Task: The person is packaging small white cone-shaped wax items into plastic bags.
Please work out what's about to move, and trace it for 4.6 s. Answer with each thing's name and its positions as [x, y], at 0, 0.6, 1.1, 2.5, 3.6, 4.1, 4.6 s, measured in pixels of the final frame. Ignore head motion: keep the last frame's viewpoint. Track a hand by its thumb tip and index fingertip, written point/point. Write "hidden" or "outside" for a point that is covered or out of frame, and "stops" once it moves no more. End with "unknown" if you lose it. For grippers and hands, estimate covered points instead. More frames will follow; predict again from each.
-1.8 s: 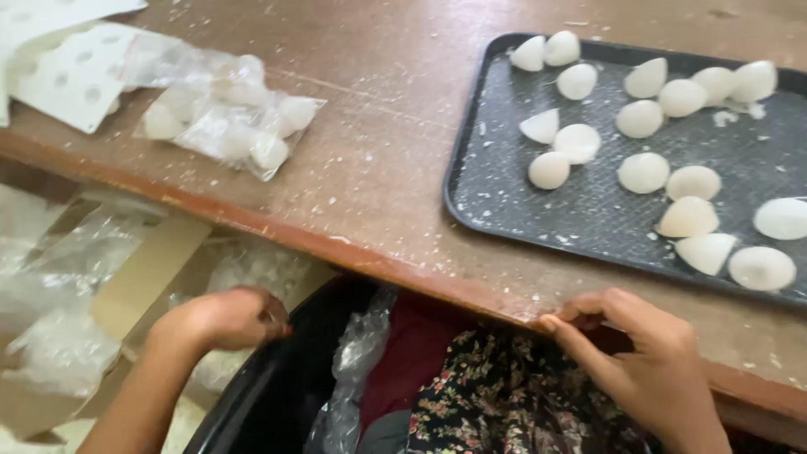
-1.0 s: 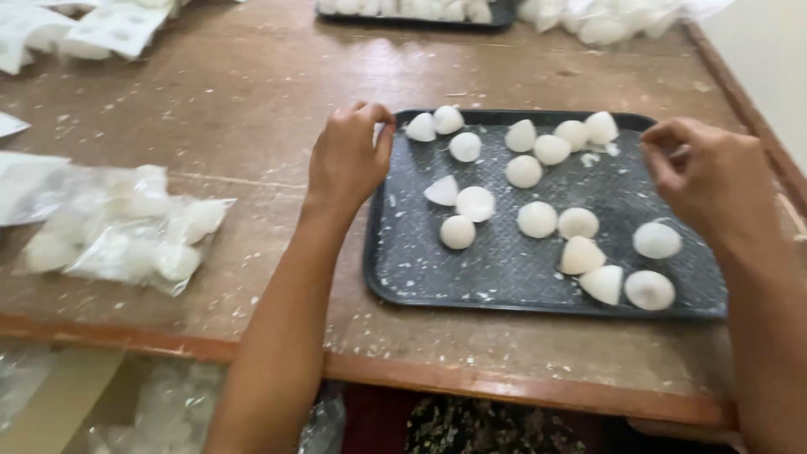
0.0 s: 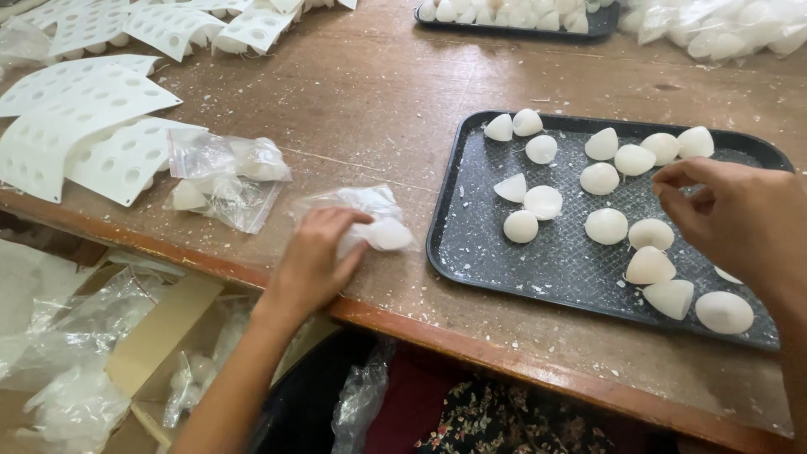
small filled bag of wax cones: [366, 219] [378, 226] [200, 369] hidden hidden hidden hidden
small filled bag of wax cones: [223, 199] [223, 199] [223, 199] [292, 202] [418, 285] [421, 287] [440, 316]
small filled bag of wax cones: [233, 156] [233, 156] [233, 156] [233, 156] [233, 156] [351, 221] [382, 253]
left hand: [369, 244]/[368, 218] [365, 208]/[343, 192] [195, 332]/[201, 332] [280, 190]/[281, 185] [340, 230]/[306, 149] [344, 202]/[342, 208] [426, 309]/[451, 289]
right hand: [663, 192]/[666, 177] [637, 203]/[636, 190] [613, 202]/[611, 194] [513, 330]/[497, 296] [503, 327]/[492, 303] [493, 329]/[486, 305] [486, 335]/[477, 305]

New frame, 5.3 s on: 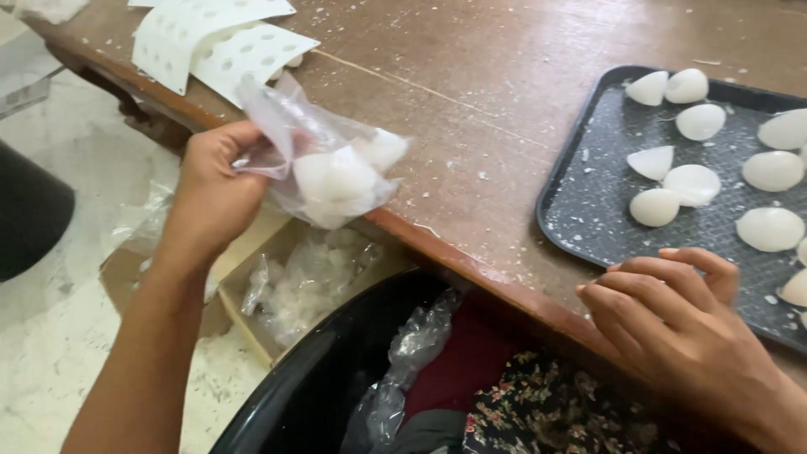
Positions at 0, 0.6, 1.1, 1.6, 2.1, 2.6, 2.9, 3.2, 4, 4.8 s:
small filled bag of wax cones: [323, 180] [277, 291] [282, 282] [296, 275] hidden hidden hidden hidden hidden hidden
small filled bag of wax cones: [343, 141] [297, 278] [308, 271] [319, 266] hidden hidden hidden hidden hidden hidden
clear plastic bag: [420, 338] [420, 338] [420, 338] [420, 338] [420, 338] [420, 338] [432, 328] [505, 323] [659, 175] [704, 127]
left hand: [285, 174]/[307, 135] [248, 295]/[247, 293] [314, 286]/[308, 272] [314, 272]/[287, 241] [336, 281]/[332, 242] [447, 369]/[436, 321] [412, 336]/[418, 307] [420, 326]/[438, 301] [652, 148]/[661, 156] [662, 27]/[613, 23]
right hand: [595, 313]/[589, 289] [598, 307]/[589, 292] [592, 305]/[589, 292] [602, 306]/[601, 294] [590, 336]/[584, 305] [592, 334]/[591, 308] [613, 331]/[606, 302] [622, 319]/[626, 286] [760, 182]/[760, 147] [764, 170]/[778, 147]

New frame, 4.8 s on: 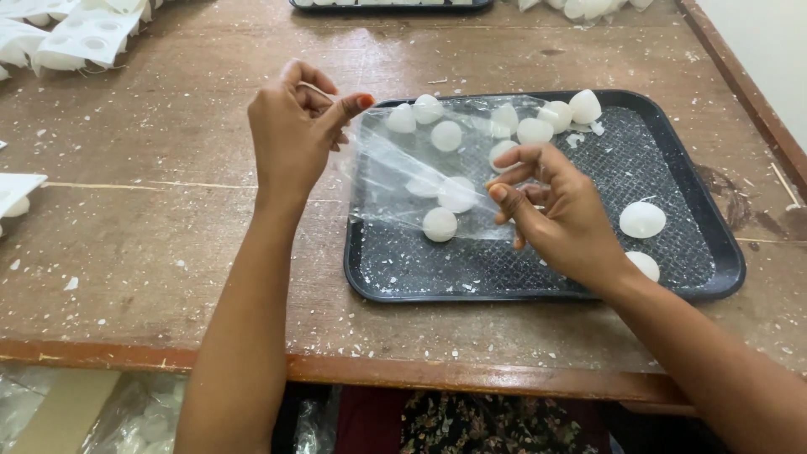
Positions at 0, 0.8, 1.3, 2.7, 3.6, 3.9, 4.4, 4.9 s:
clear plastic bag: [441, 170] [491, 114] [458, 143] [460, 162] [429, 252] [397, 225] [380, 206] [383, 195]
left hand: [372, 97]/[337, 98] [404, 147]/[394, 139] [383, 156]/[372, 118] [386, 115]/[363, 52] [474, 250]/[451, 170] [475, 258]/[487, 167] [437, 227]/[472, 161] [418, 183]/[418, 178]
right hand: [495, 193]/[498, 169] [550, 150]/[561, 131] [527, 169]/[532, 149] [513, 191]/[522, 175] [464, 252]/[478, 248] [486, 224]/[504, 216] [477, 225]/[487, 216] [471, 239]/[467, 239]

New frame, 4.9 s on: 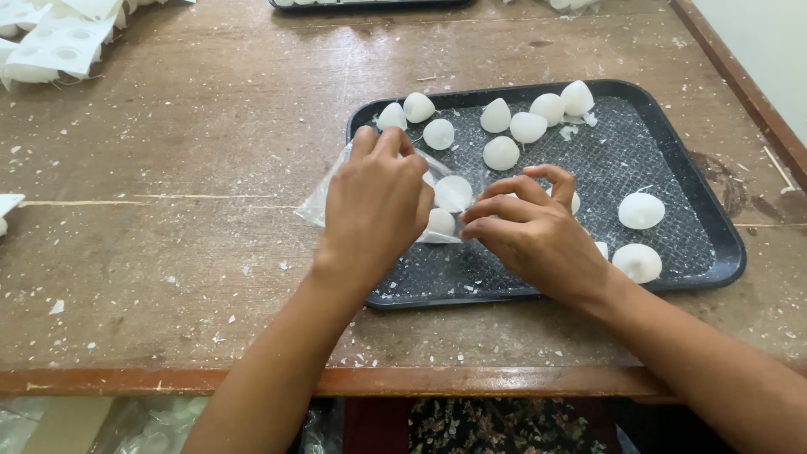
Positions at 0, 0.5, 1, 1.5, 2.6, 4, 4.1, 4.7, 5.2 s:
clear plastic bag: [378, 195] [392, 192] [404, 196] [367, 198] [393, 175] [399, 204] [398, 202] [393, 191] [363, 167]
white wax cone: [440, 224] [440, 224] [440, 224] [440, 224] [440, 224] [436, 211] [432, 207] [381, 218] [327, 218]
white wax cone: [453, 193] [453, 193] [453, 193] [453, 193] [453, 193] [442, 163] [438, 161] [391, 177] [343, 179]
left hand: [414, 182]/[414, 177] [403, 202]/[430, 176] [403, 217]/[431, 176] [350, 188]/[377, 167] [372, 187]/[401, 147] [402, 216]/[432, 139] [399, 210]/[427, 132] [356, 180]/[388, 126] [320, 168]/[365, 103]
right hand: [470, 238]/[466, 237] [470, 237]/[461, 227] [475, 243]/[469, 232] [484, 228]/[482, 174] [440, 265]/[423, 199] [453, 227]/[427, 186] [449, 218]/[439, 164] [473, 170]/[466, 134] [435, 209]/[422, 166]

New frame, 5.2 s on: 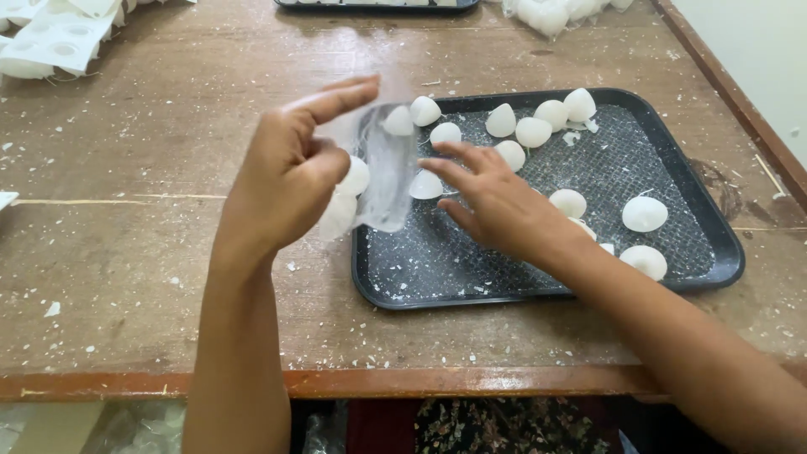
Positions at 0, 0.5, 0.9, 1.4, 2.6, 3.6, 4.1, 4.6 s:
clear plastic bag: [372, 164] [410, 187] [376, 162] [423, 213] [414, 219] [587, 401] [573, 393] [551, 410]
white wax cone: [335, 214] [336, 216] [337, 218] hidden [351, 256] hidden hidden hidden
white wax cone: [425, 185] [540, 105] hidden hidden hidden hidden hidden hidden
left hand: [330, 164]/[375, 100] [368, 188]/[422, 129] [332, 161]/[376, 96] [387, 205]/[437, 148] [344, 212]/[422, 181] [496, 369]/[504, 353] [504, 430]/[498, 417] outside
right hand: [438, 208]/[426, 165] [552, 123]/[581, 74] [551, 131]/[537, 123] [449, 172]/[438, 120] [466, 215]/[445, 188] [763, 385]/[740, 364] [688, 371]/[710, 331] [691, 429]/[687, 391]

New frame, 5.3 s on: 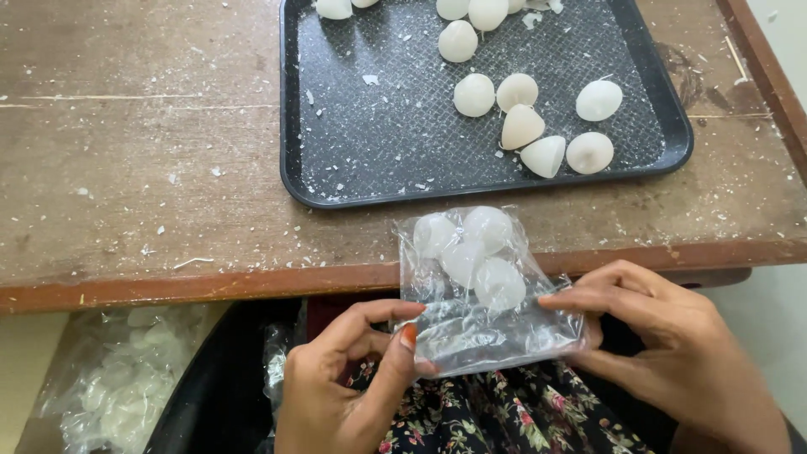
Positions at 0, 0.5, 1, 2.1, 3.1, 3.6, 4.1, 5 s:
clear plastic bag: [485, 293] [493, 294] [492, 291] [493, 276] [501, 298] [508, 308] [487, 291] [494, 284]
left hand: [408, 337]/[414, 313] [428, 380]/[414, 283] [422, 309]/[444, 305] [430, 332]/[418, 335] [478, 340]/[477, 328] [471, 375]/[469, 350] [443, 342]/[431, 365] [441, 308]/[475, 277]
right hand: [570, 362]/[554, 299] [572, 323]/[559, 303] [580, 289]/[570, 290] [582, 288]/[579, 281] [536, 329]/[541, 290] [564, 367]/[558, 324] [567, 316]/[577, 303] [543, 318]/[538, 295]

